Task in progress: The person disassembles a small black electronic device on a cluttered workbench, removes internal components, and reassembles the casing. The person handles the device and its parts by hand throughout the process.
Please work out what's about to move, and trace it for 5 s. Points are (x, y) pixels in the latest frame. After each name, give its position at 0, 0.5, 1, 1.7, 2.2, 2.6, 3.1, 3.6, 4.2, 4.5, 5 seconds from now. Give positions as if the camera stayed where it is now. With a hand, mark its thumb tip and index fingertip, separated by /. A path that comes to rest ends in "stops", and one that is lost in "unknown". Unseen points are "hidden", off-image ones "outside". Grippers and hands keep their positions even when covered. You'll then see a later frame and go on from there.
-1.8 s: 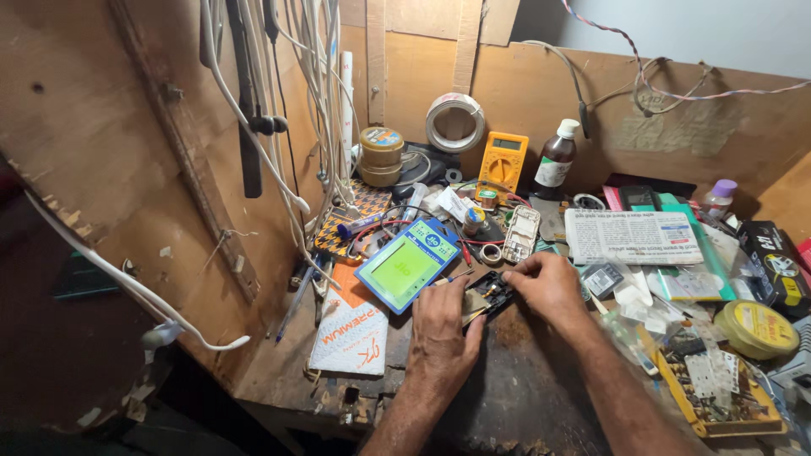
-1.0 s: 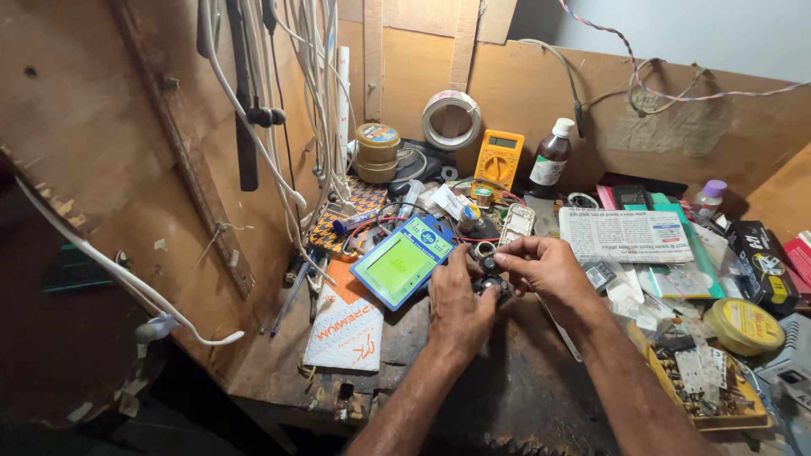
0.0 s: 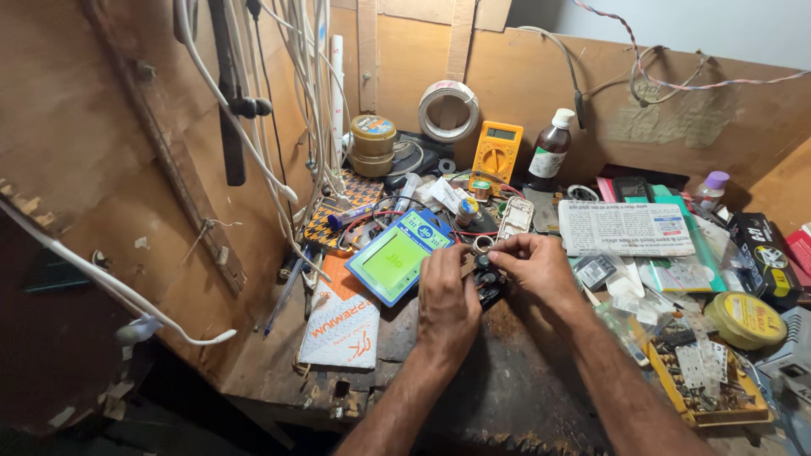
left hand: (467, 274)/(465, 251) (485, 305)/(470, 260) stops
right hand: (492, 255)/(492, 252) (500, 275)/(504, 268) (490, 276)/(498, 274) (490, 278)/(499, 279) (490, 278)/(500, 277) (489, 277)/(500, 276) (489, 280)/(502, 279) (489, 280)/(501, 276) (490, 276)/(499, 280) (493, 278)/(503, 279) (496, 256)/(501, 254)

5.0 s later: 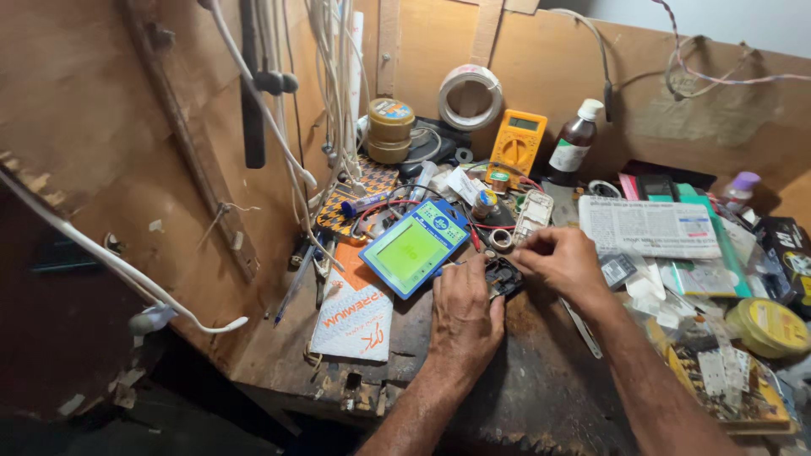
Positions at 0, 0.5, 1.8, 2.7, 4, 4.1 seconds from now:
left hand: (501, 300)/(485, 253) (500, 302)/(482, 254) (500, 301)/(496, 289) stops
right hand: (514, 253)/(519, 252) (524, 276)/(526, 269) (508, 302)/(509, 298) (485, 259)/(498, 251) (509, 264)/(512, 262) (507, 266)/(512, 262)

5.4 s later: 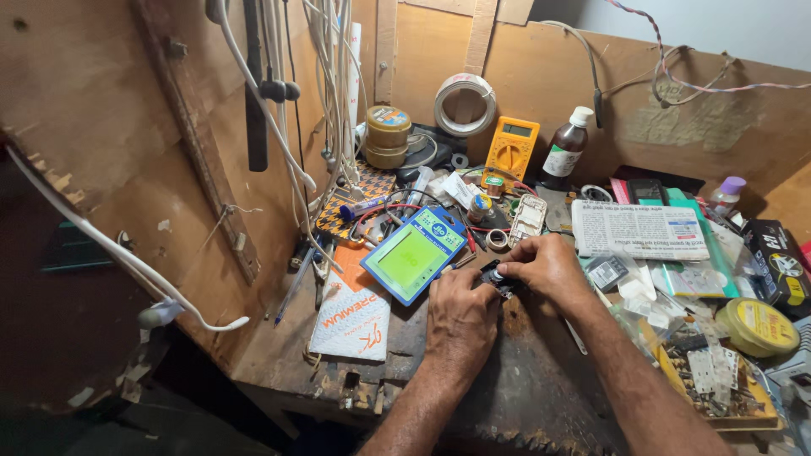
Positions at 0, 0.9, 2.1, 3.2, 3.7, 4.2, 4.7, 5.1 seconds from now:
right hand: (502, 269)/(511, 263) (498, 275)/(510, 264) (507, 265)/(511, 263) (506, 269)/(508, 261) (500, 279)/(506, 264) (501, 277)/(501, 261) (499, 279)/(495, 274) (517, 274)/(511, 254)

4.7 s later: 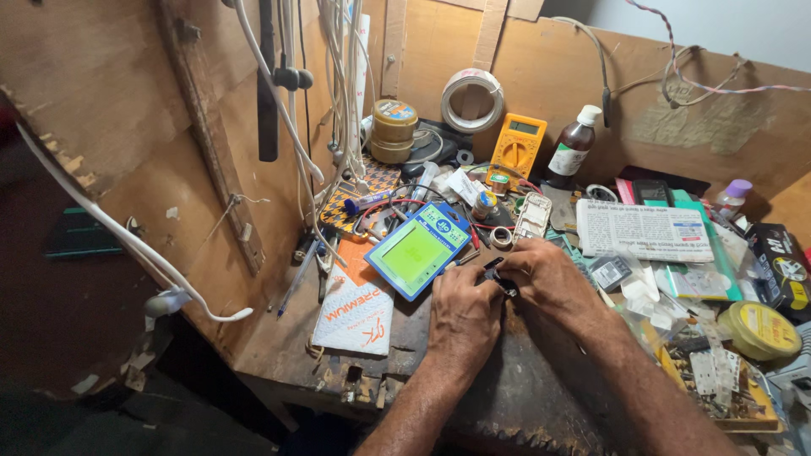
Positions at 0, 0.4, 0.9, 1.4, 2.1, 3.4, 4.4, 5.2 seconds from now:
left hand: (498, 297)/(495, 290) (500, 297)/(497, 290) (499, 297)/(498, 290) (500, 297)/(497, 290) (499, 296)/(498, 285) (503, 295)/(502, 284) (500, 296)/(499, 288) (500, 298)/(476, 235)
right hand: (503, 275)/(499, 270) (522, 270)/(516, 250) (529, 275)/(519, 255) (521, 285)/(513, 264) (519, 295)/(504, 270) (514, 293)/(500, 264) (524, 293)/(506, 256) (520, 298)/(526, 286)

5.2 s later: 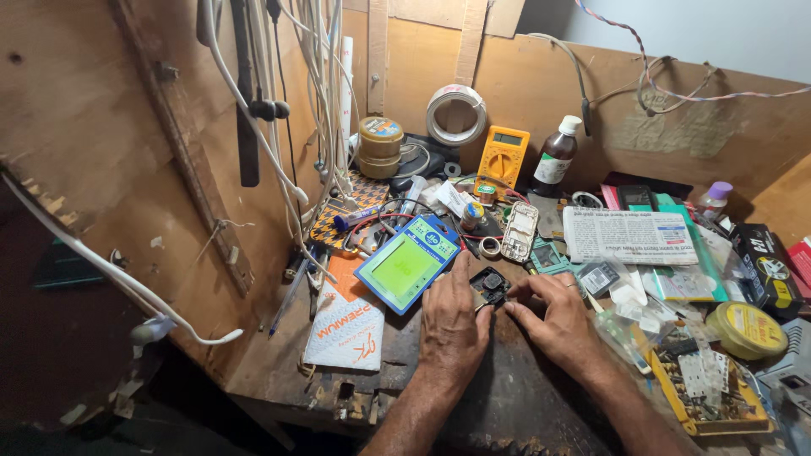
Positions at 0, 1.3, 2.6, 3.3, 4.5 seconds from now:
left hand: (487, 310)/(460, 249) (485, 314)/(459, 260) (486, 309)/(482, 272) (481, 305)/(479, 273) (475, 307)/(481, 282)
right hand: (508, 309)/(514, 296) (507, 304)/(514, 295) (504, 302)/(510, 291) (506, 291)/(509, 286) (500, 276)/(499, 263)

